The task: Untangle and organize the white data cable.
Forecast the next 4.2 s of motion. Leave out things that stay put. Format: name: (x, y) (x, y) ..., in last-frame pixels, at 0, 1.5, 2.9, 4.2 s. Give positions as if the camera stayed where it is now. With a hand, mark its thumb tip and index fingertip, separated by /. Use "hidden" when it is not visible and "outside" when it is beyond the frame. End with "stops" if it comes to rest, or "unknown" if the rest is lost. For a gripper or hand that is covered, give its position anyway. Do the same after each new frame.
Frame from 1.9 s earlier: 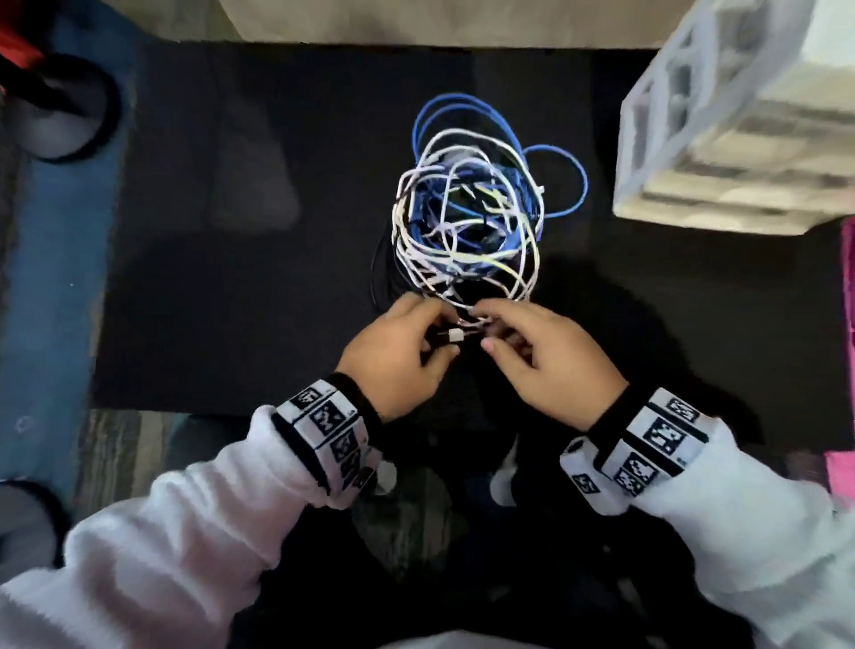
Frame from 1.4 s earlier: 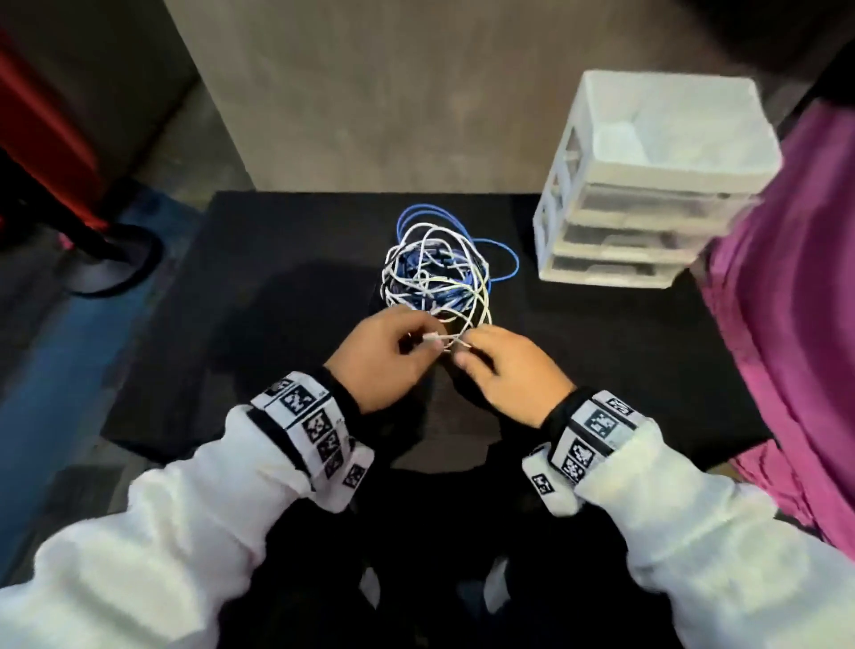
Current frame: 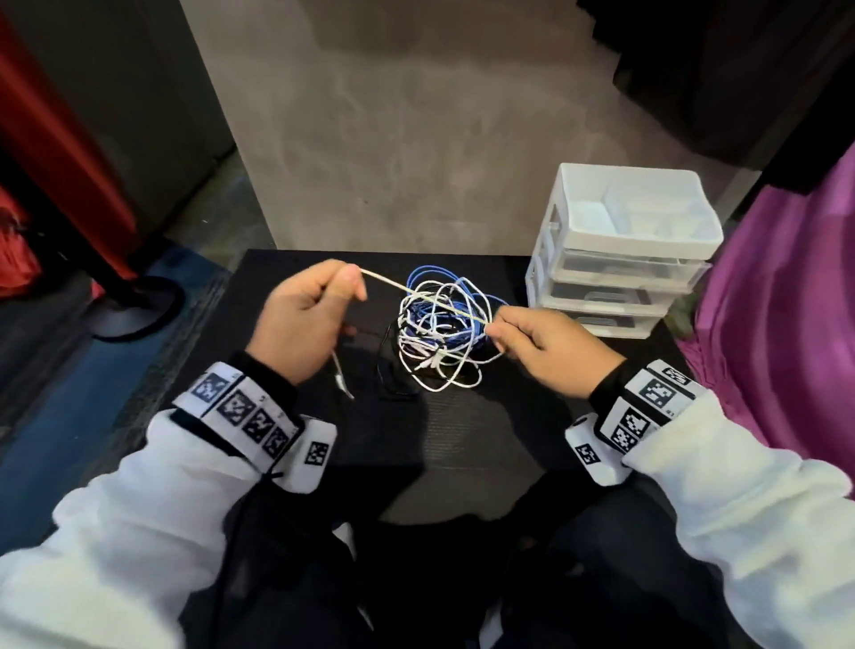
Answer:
thin off-white data cable: (414, 292) (305, 249) (249, 322) (249, 322)
short white data cable: hidden hidden (487, 383) (489, 286)
left hand: (352, 271)/(359, 299) (246, 100)/(273, 125) (415, 362)/(428, 347) (477, 324)/(483, 325)
right hand: (488, 328)/(508, 351) (493, 326)/(493, 343) (489, 397)/(494, 397) (505, 271)/(506, 286)

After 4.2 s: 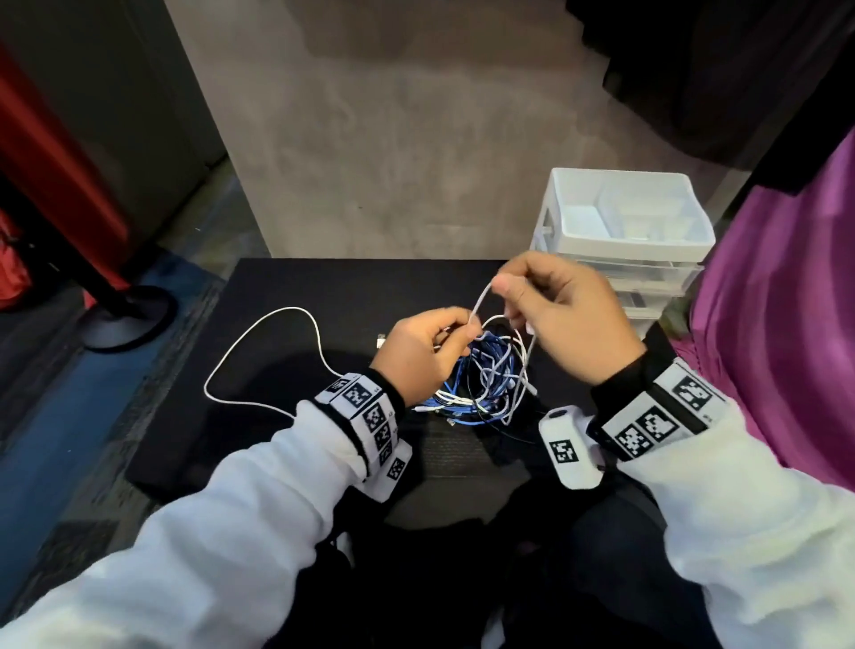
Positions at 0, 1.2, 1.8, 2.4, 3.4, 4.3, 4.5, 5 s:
short white data cable: (484, 294) (471, 295) (510, 320) (308, 200) (339, 344) stops
white USB data cable: hidden (459, 352) (459, 352) (459, 352) (465, 380) (433, 425) (417, 427) (437, 391)
left hand: (472, 331)/(478, 333) (402, 264)/(410, 258) (518, 331)/(495, 349) (242, 183)/(265, 208) (302, 361)/(300, 359) (415, 404)/(420, 421) (382, 416)/(382, 436) (399, 351)/(397, 387)
right hand: (499, 279)/(500, 295) (532, 300)/(542, 315) (497, 301)/(526, 320) (562, 329)/(569, 360) (494, 394)/(505, 402) (447, 416)/(457, 421) (464, 408)/(472, 417) (476, 397)/(487, 408)

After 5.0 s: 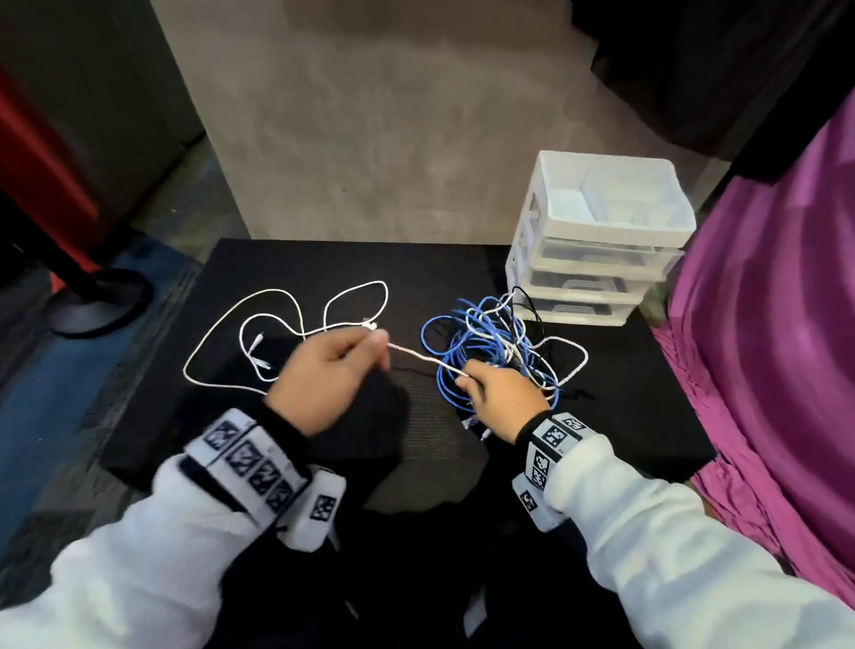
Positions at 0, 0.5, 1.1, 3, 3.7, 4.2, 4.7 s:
white USB data cable: (421, 356) (444, 384) (423, 387) (317, 255) (207, 169) (301, 313) (290, 328)
left hand: (384, 330)/(381, 367) (446, 392)/(436, 403) (398, 370)/(402, 375) (239, 223)/(220, 245) outside (304, 328)/(293, 342) (429, 368)/(429, 365)
right hand: (460, 379)/(471, 390) (461, 382)/(472, 394) (454, 381)/(458, 391) (479, 362)/(482, 382) (471, 375)/(466, 375) (474, 387)/(461, 368) (528, 416)/(526, 421)

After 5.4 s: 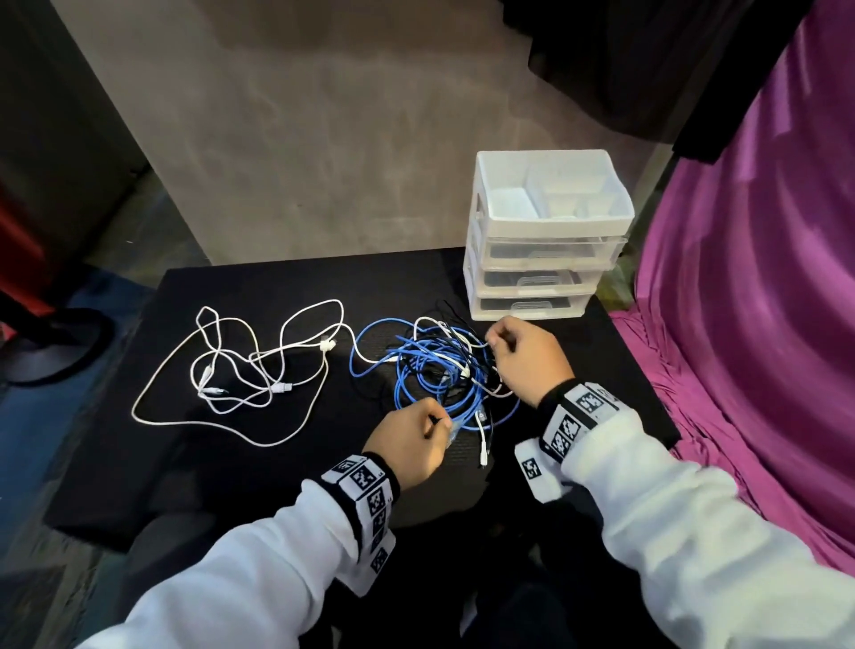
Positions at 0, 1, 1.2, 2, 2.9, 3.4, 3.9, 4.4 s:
thick white data cable: (481, 368) (452, 336) (429, 355) (373, 347) (391, 373) (388, 353) (327, 311) (377, 429)
left hand: (448, 419)/(449, 429) (462, 365)/(466, 373) (430, 365)/(437, 379) (344, 389)/(340, 402) (351, 355)/(342, 381) (423, 350)/(408, 371) (206, 261)/(241, 288) (416, 325)/(414, 347)
right hand: (497, 341)/(491, 346) (465, 349)/(470, 353) (460, 356)/(462, 354) (425, 391)/(425, 365) (461, 385)/(477, 405) (417, 345)/(429, 357) (486, 331)/(500, 350) (426, 334)/(444, 346)

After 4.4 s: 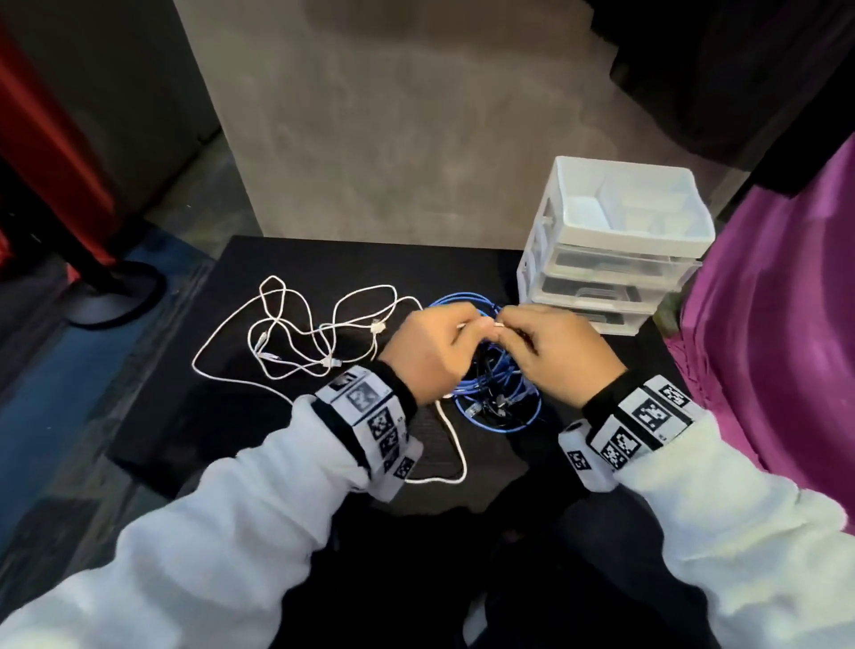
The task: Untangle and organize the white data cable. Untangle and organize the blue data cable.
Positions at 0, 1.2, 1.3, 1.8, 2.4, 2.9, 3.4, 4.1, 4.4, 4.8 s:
thick white data cable: (448, 415) (306, 282) (315, 273) (301, 248) (315, 332) (319, 348) stops
left hand: (487, 320)/(479, 341) (261, 191)/(279, 229) (319, 269)/(327, 298) (283, 229)/(273, 245) (328, 359)/(315, 332) (455, 418)/(457, 406) (465, 430)/(468, 426) (436, 424)/(442, 396) (433, 429)/(435, 398) (452, 389)/(436, 367)
right hand: (493, 330)/(508, 344) (399, 360)/(400, 379) (397, 298)/(389, 317) (419, 279)/(408, 274) (513, 356)/(500, 367) (530, 374)/(525, 393) (475, 425)/(475, 422) (507, 431)/(509, 434) (488, 455)/(488, 445) (482, 464)/(477, 436)

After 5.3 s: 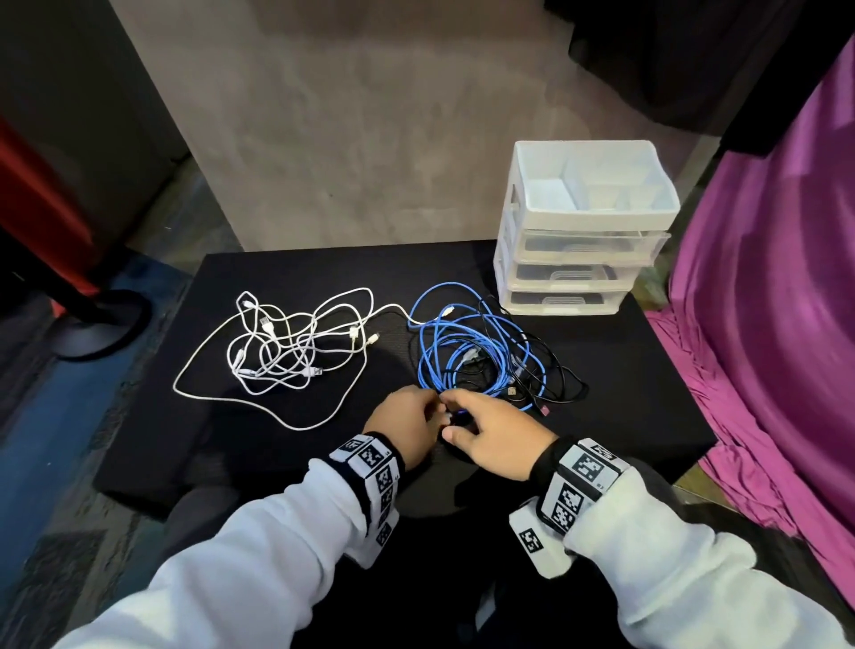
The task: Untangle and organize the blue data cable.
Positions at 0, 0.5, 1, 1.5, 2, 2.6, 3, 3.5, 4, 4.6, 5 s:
blue network cable: (461, 355) (429, 367) (449, 357) (436, 404) (405, 329) (448, 369) (360, 253) (391, 250) (359, 350) (447, 317) (429, 311)
left hand: (442, 413)/(440, 410) (367, 363)/(370, 370) (417, 337)/(407, 365) (423, 373)/(429, 404) (353, 326)/(333, 365) (466, 365)/(461, 401) (279, 230)/(301, 300) (288, 315)/(307, 326) (323, 340)/(331, 351) (331, 464)/(330, 446) (376, 480)/(378, 427)
right hand: (445, 428)/(436, 400) (480, 375)/(490, 394) (481, 384)/(495, 404) (460, 372)/(472, 387) (488, 357)/(498, 376) (463, 364)/(462, 377) (483, 342)/(488, 360) (468, 344)/(471, 359) (374, 383)/(383, 414) (458, 303)/(457, 342) (436, 282)/(436, 323)

